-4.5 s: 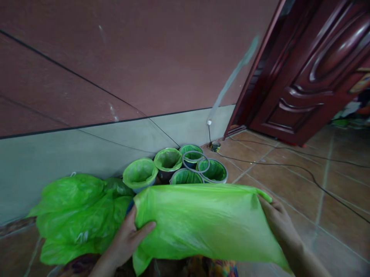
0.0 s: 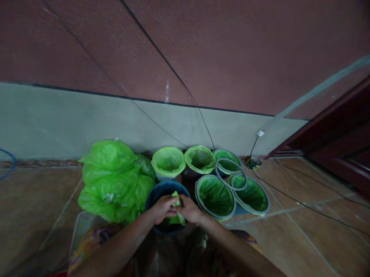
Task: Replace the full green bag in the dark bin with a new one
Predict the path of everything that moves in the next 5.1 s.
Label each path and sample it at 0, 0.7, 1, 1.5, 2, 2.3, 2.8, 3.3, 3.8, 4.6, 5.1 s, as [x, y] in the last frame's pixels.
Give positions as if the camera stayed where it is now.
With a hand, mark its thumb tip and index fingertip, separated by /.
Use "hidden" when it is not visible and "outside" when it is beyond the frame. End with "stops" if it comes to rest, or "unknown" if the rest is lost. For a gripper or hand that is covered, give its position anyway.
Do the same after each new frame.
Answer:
green plastic bin liner: [177, 209] [174, 199] [177, 200] [178, 214] [179, 214] [176, 209] [178, 213] [177, 216] [178, 216] [181, 214] [181, 212]
left hand: [180, 199]/[180, 200] [175, 190]/[172, 196] [169, 189]/[167, 193] [164, 187]/[168, 184] [157, 189]/[161, 187] [163, 187]/[164, 189] [160, 187]/[162, 188] [171, 187]/[173, 190] [173, 195]/[174, 193] [170, 185]/[171, 189] [163, 186]/[166, 188]
right hand: [172, 209]/[173, 202] [176, 198]/[176, 195] [183, 197]/[181, 197] [181, 209]/[178, 193] [196, 190]/[193, 192] [190, 201]/[189, 182] [195, 199]/[195, 203] [182, 199]/[182, 185] [181, 187]/[180, 193] [185, 194]/[184, 179] [193, 185]/[192, 190]

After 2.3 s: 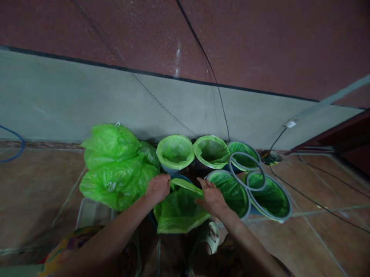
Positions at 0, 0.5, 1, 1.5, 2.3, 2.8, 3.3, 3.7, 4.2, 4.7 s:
green plastic bin liner: [182, 209] [183, 214] [183, 218] [183, 219] [187, 217] [188, 214] [184, 217] [193, 208] [182, 213] [181, 210]
left hand: [168, 183]/[169, 184] [164, 182]/[166, 183] [177, 184]/[179, 186] [179, 193]/[180, 190] [176, 182]/[177, 186] [167, 182]/[170, 184] [180, 186]/[180, 185] [166, 176]/[166, 179] [172, 177]/[174, 178] [163, 182]/[166, 183]
right hand: [198, 201]/[199, 179] [205, 200]/[204, 204] [189, 198]/[190, 182] [189, 186]/[187, 191] [193, 193]/[193, 176] [203, 184]/[201, 188] [191, 187]/[188, 181] [212, 179]/[211, 185] [190, 188]/[191, 174] [198, 181]/[195, 183]

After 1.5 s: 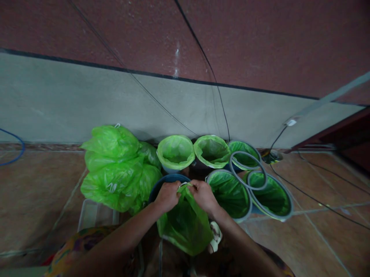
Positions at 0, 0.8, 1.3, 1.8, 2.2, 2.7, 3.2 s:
green plastic bin liner: [185, 219] [188, 217] [189, 215] [186, 218] [195, 208] [183, 214] [182, 210]
left hand: [180, 194]/[181, 190] [177, 183]/[178, 186] [168, 182]/[172, 184] [181, 186]/[181, 186] [167, 177]/[167, 180] [173, 178]/[175, 178] [164, 183]/[167, 184]
right hand: [190, 186]/[188, 191] [194, 194]/[194, 176] [204, 184]/[203, 188] [192, 188]/[189, 182] [214, 179]/[212, 185] [191, 188]/[192, 174] [199, 182]/[196, 183]

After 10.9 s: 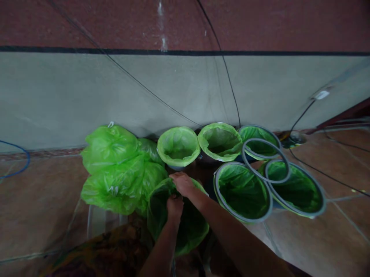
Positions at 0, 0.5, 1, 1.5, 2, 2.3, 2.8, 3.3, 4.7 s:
green plastic bin liner: [179, 217] [179, 213] [179, 214] [179, 215] [179, 215] [183, 217] [178, 208] [180, 208] [177, 206]
left hand: [181, 196]/[182, 197] [189, 191]/[185, 186] unknown
right hand: [175, 180]/[170, 178] [204, 195]/[204, 190] [198, 175]/[195, 173] [195, 179]/[192, 177] [193, 184]/[194, 175] [186, 181]/[182, 179] [204, 195]/[208, 188] [185, 170]/[184, 173] [184, 174]/[185, 174]

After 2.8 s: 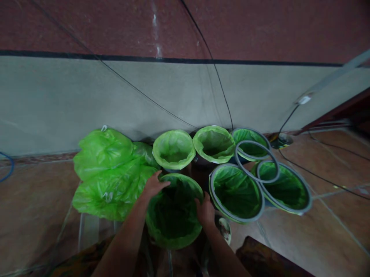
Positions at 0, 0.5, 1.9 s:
left hand: [167, 181]/[161, 171] [170, 176]/[170, 179] [164, 176]/[165, 179]
right hand: [199, 198]/[204, 191] [181, 174]/[180, 176] [179, 177]/[180, 177]

